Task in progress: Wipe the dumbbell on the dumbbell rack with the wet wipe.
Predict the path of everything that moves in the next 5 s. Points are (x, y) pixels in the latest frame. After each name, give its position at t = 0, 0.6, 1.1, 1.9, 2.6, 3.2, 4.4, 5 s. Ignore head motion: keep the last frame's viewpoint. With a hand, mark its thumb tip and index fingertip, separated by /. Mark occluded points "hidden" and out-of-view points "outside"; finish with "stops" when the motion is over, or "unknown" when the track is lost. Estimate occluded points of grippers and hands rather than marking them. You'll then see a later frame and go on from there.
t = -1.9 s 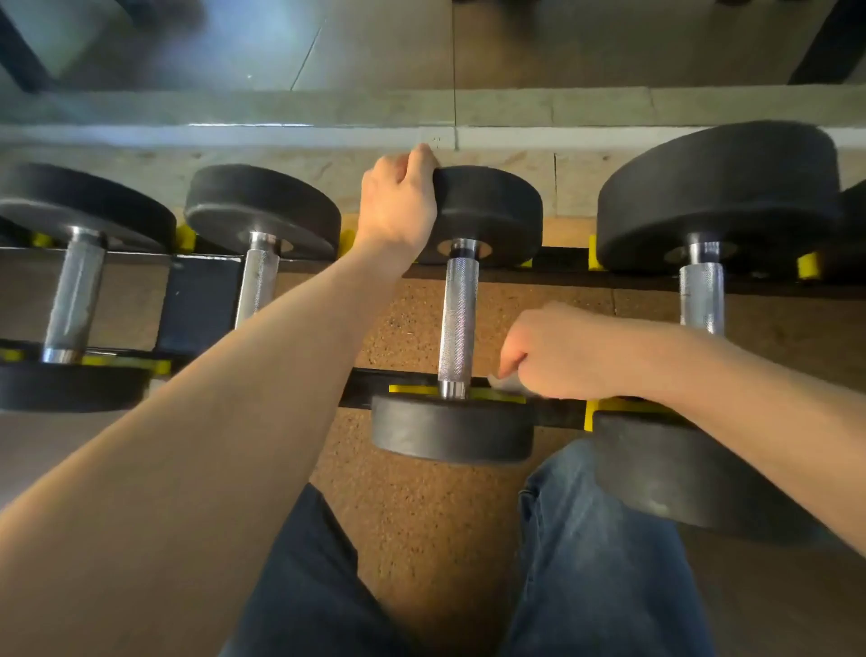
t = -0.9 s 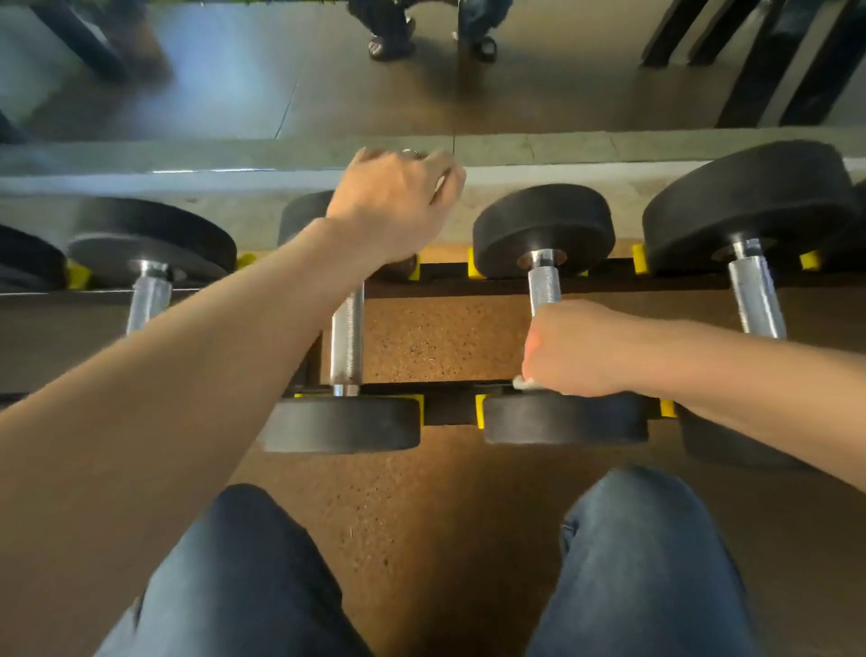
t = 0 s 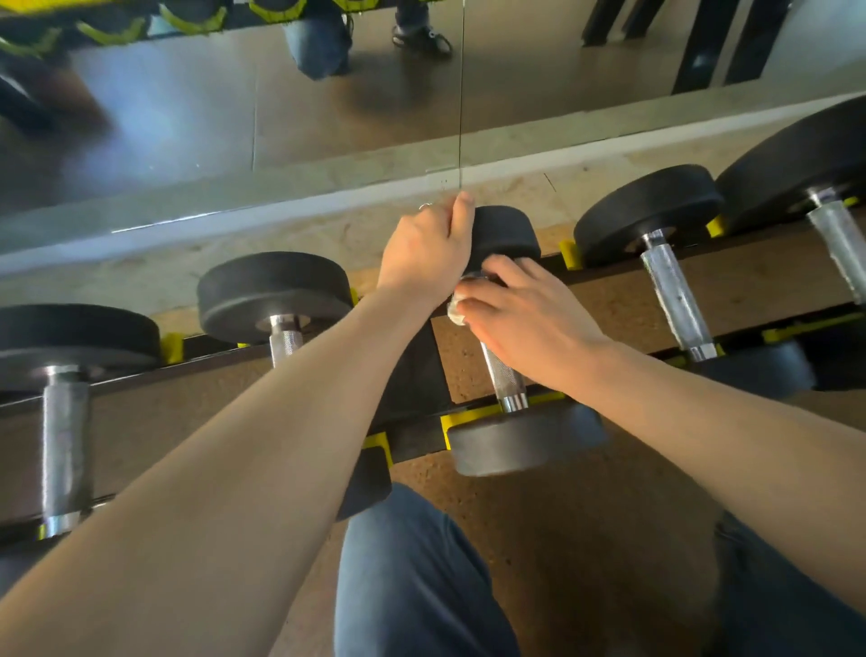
crumpled white wet wipe: (457, 310) (465, 295) (468, 304) (456, 309) (506, 313) (462, 304) (504, 316) (466, 347)
left hand: (458, 191)/(457, 221) (459, 195)/(461, 239) (455, 193)/(458, 242) (450, 197)/(448, 237) (449, 197)/(458, 243) stops
right hand: (483, 320)/(467, 300) (492, 324)/(473, 294) (495, 296)/(484, 301) (482, 326)/(445, 303) (509, 321)/(503, 312) (481, 336)/(467, 326) (506, 329)/(495, 322) (488, 346)/(459, 330)

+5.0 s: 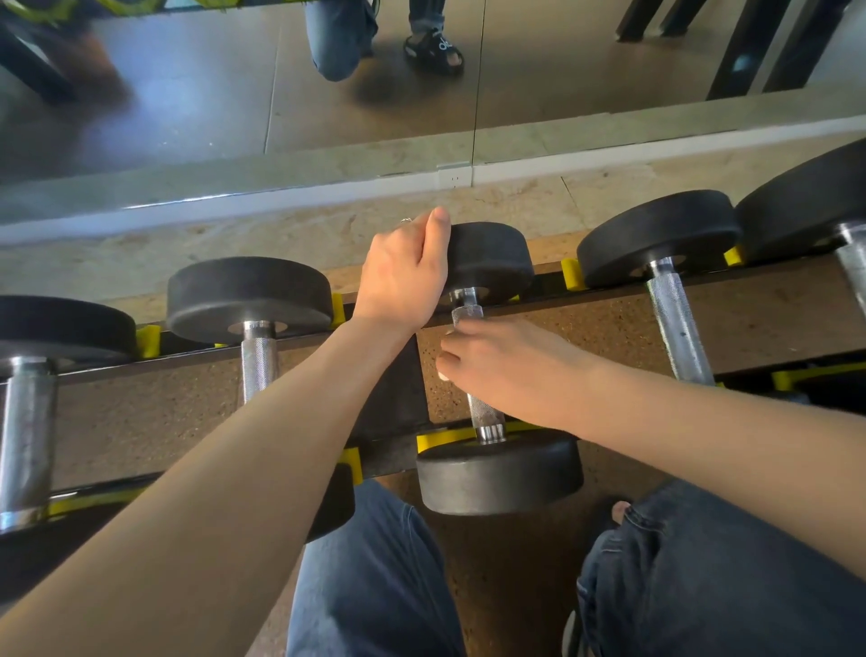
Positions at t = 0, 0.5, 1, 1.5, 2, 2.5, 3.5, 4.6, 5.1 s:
crumpled white wet wipe: (445, 368) (501, 337) (522, 327) (490, 313) (499, 330) (548, 326) (424, 361) (441, 335) (523, 336)
left hand: (438, 210)/(446, 256) (439, 205)/(441, 258) (501, 314)/(507, 290) (475, 311)/(476, 308) (485, 292)/(490, 345) (439, 250)/(442, 247) (449, 216)/(452, 246) stops
right hand: (469, 370)/(440, 350) (503, 346)/(497, 335) (517, 310)/(491, 307) (482, 328)/(480, 285) (497, 320)/(484, 312) (543, 313)/(542, 296) (465, 379)/(430, 358) (454, 349)/(436, 326) (539, 316)/(521, 313)

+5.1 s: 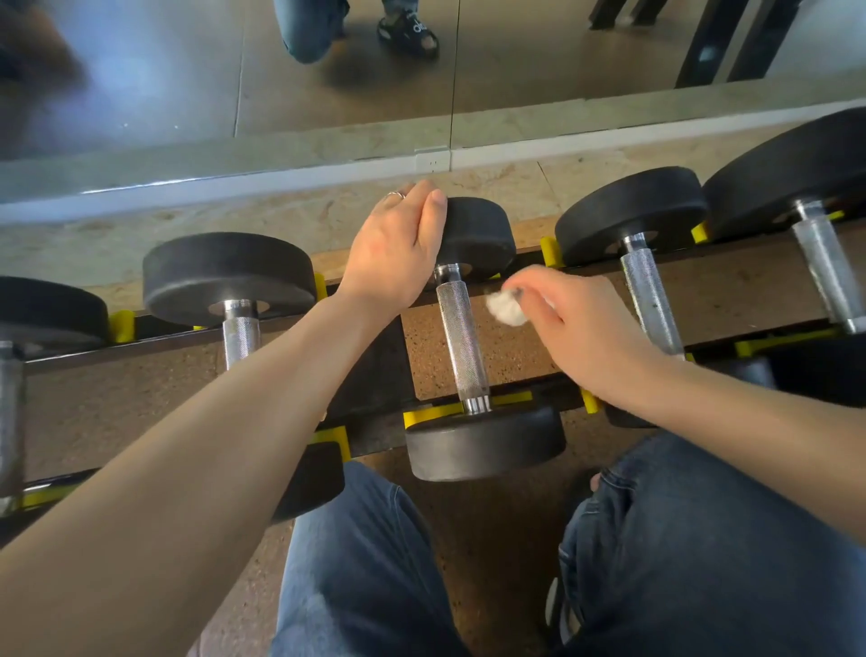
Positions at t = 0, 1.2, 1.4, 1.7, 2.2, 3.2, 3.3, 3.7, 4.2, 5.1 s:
crumpled white wet wipe: (506, 307) (500, 389) (506, 383) (504, 390) (438, 412) (370, 318) (344, 305) (258, 323) (213, 309) (260, 318)
left hand: (432, 192)/(436, 223) (434, 192)/(434, 225) (433, 193)/(435, 224) (433, 193)/(436, 222) (430, 193)/(433, 226) (295, 148)/(306, 155) (221, 180)/(245, 206) (200, 181)/(242, 241) (191, 187)/(239, 242) (181, 200)/(220, 217)
right hand: (521, 288)/(504, 286) (493, 358)/(491, 384) (511, 367)/(506, 373) (507, 365)/(491, 375) (440, 394)/(442, 400) (374, 316)/(376, 286) (339, 309)/(344, 274) (265, 326)/(244, 305) (249, 356)/(224, 334) (267, 329)/(261, 312)

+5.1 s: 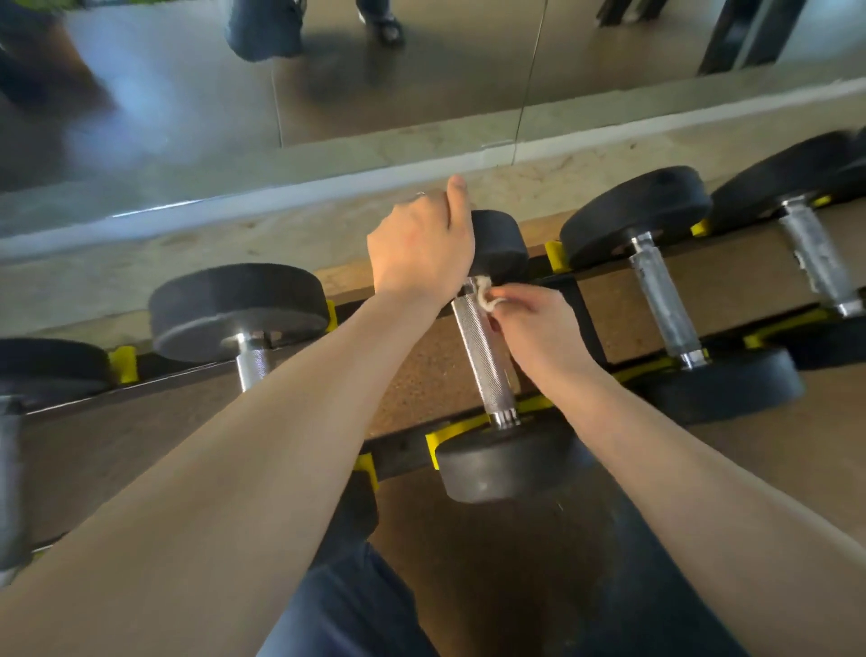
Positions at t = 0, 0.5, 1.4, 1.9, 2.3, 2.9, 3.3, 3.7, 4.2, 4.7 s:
crumpled white wet wipe: (484, 294) (450, 317) (457, 307) (505, 336) (453, 318) (509, 326) (479, 382) (515, 372) (472, 389) (524, 401)
left hand: (445, 181)/(451, 199) (447, 183)/(450, 227) (442, 178)/(450, 240) (442, 180)/(448, 237) (441, 181)/(445, 230) (441, 181)/(446, 232) (440, 180)/(451, 238) (441, 181)/(447, 219) (439, 183)/(444, 234) (439, 182)/(450, 239)
right hand: (496, 303)/(481, 289) (473, 295)/(452, 299) (479, 324)/(446, 307) (509, 330)/(505, 314) (476, 351)/(443, 341) (535, 309)/(512, 290) (509, 389)/(473, 397) (525, 363)/(507, 353) (502, 399)/(480, 400) (542, 384)/(514, 395)

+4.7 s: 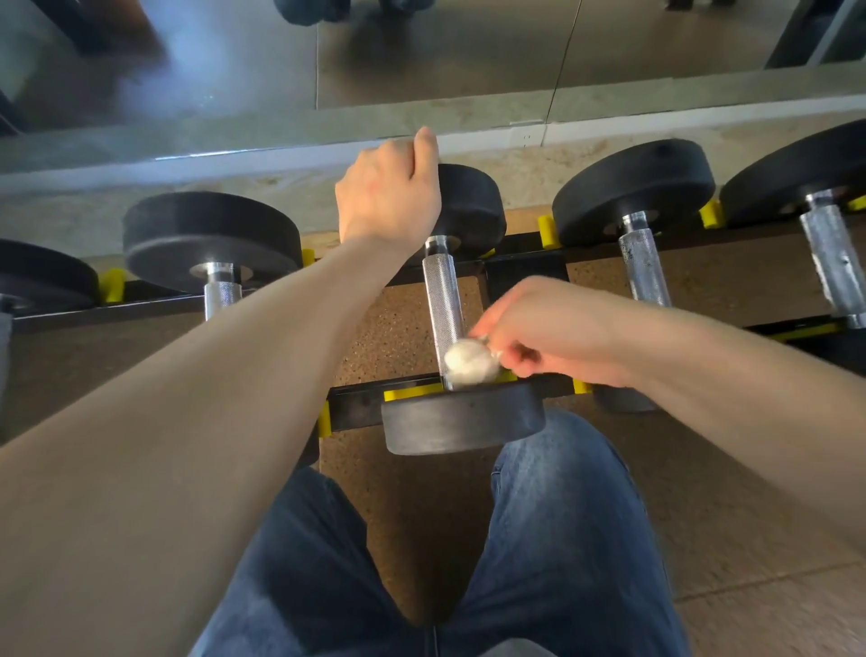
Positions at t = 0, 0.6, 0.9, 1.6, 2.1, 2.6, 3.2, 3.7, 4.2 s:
crumpled white wet wipe: (471, 362) (488, 374) (481, 373) (417, 342) (177, 297) (275, 306) (188, 288) (232, 291) (275, 303)
left hand: (414, 129)/(421, 191) (416, 131)/(420, 188) (413, 130)/(418, 189) (414, 138)/(418, 152) (142, 166)/(175, 220) (133, 171)/(156, 228) (129, 170)/(161, 225) (133, 168)/(165, 223) (128, 168)/(182, 213)
right hand: (492, 348)/(460, 355) (499, 342)/(459, 363) (495, 359)/(492, 385) (450, 336)/(412, 335) (206, 302)/(171, 289) (286, 316)/(282, 300) (212, 324)/(177, 300) (217, 301)/(226, 290) (280, 297)/(295, 289)

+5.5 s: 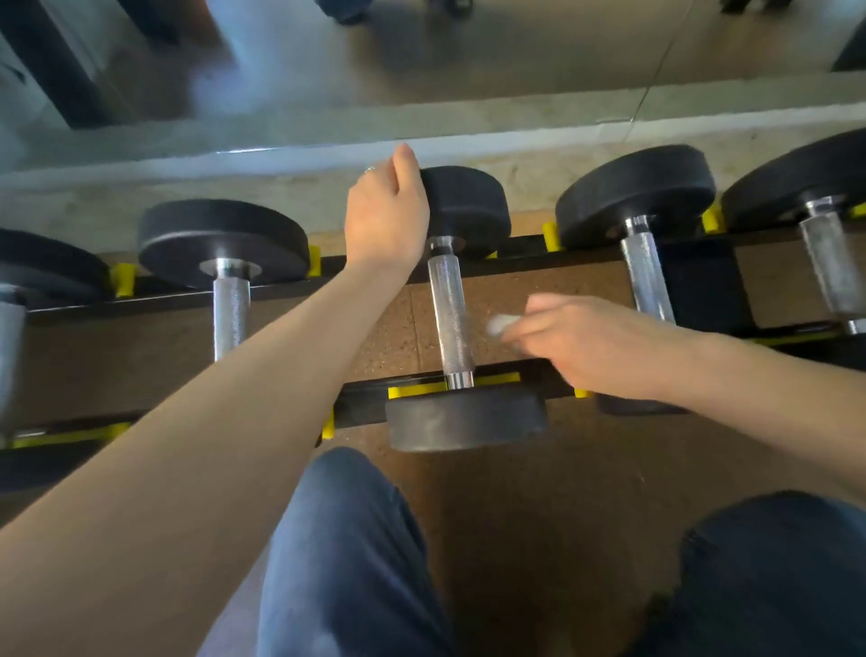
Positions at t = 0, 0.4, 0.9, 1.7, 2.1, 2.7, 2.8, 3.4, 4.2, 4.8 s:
crumpled white wet wipe: (503, 325) (482, 318) (431, 295) (457, 350) (507, 371) (463, 304) (473, 306) (474, 304) (428, 356) (486, 355)
left hand: (393, 151)/(410, 202) (391, 147)/(416, 190) (392, 148)/(420, 190) (393, 151)/(412, 194) (392, 148)/(417, 196) (394, 151)/(414, 189) (399, 147)/(408, 176) (444, 324)/(436, 352) (389, 310)/(371, 313) (425, 221)/(423, 166)
right hand: (539, 346)/(497, 347) (458, 326)/(458, 307) (447, 291)/(419, 289) (487, 335)/(457, 332) (516, 351)/(508, 384) (494, 305)/(463, 284) (494, 304)/(469, 278) (480, 304)/(470, 288) (456, 355)/(427, 383) (499, 352)/(484, 360)

